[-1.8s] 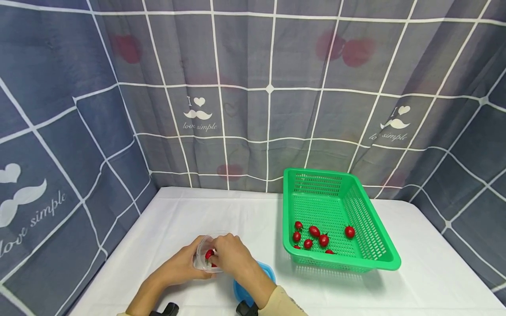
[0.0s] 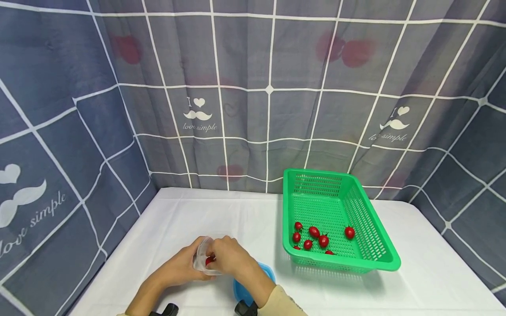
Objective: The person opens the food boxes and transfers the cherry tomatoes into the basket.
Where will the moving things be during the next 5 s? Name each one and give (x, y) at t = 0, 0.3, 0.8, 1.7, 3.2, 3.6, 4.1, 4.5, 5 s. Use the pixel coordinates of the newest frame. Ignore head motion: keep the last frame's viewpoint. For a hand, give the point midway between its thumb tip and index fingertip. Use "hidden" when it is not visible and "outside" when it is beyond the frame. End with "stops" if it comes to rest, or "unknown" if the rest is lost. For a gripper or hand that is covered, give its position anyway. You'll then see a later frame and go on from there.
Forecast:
red cherry tomato: (210, 259) (210, 258) (210, 247) (242, 213) (303, 203) (304, 238) stops
right hand: (203, 268) (205, 268) (204, 252) (237, 218) (301, 204) (300, 204) (296, 203) (275, 209) (251, 220)

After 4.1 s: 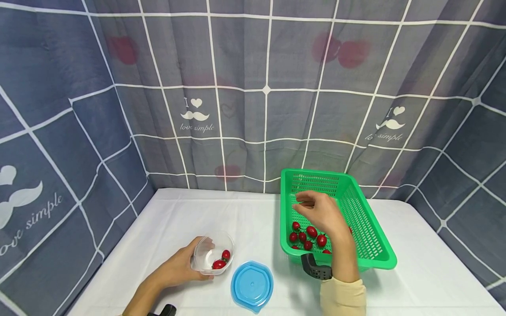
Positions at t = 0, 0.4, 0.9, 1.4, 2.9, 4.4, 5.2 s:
red cherry tomato: (218, 264) (218, 264) (218, 264) (218, 264) (208, 264) (212, 244) (230, 223)
right hand: (294, 203) (273, 209) (249, 221) (229, 234) (205, 270) (207, 248) (224, 228)

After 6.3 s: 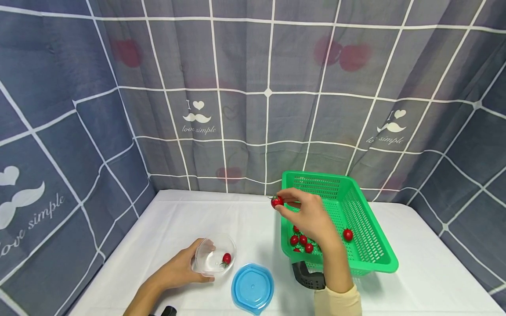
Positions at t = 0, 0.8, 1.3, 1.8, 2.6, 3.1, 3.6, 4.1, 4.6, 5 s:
red cherry tomato: (277, 202) (301, 205) (299, 228) stops
right hand: (275, 205) (300, 206) (300, 207) (285, 209) (239, 226) (222, 240) (210, 257) (210, 269) stops

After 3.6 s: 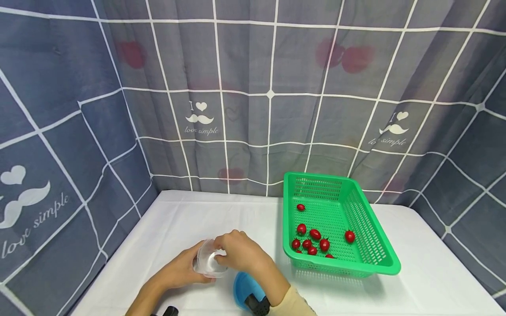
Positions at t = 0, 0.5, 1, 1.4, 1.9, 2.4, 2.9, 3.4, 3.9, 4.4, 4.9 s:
red cherry tomato: hidden hidden hidden hidden (213, 261) (214, 261) (214, 256) (219, 239) (233, 222) (262, 208) (292, 203)
right hand: (212, 258) (212, 269) (212, 265) (212, 267) (205, 273) (206, 273) (205, 264) (212, 243) (228, 226) (259, 211) (289, 204)

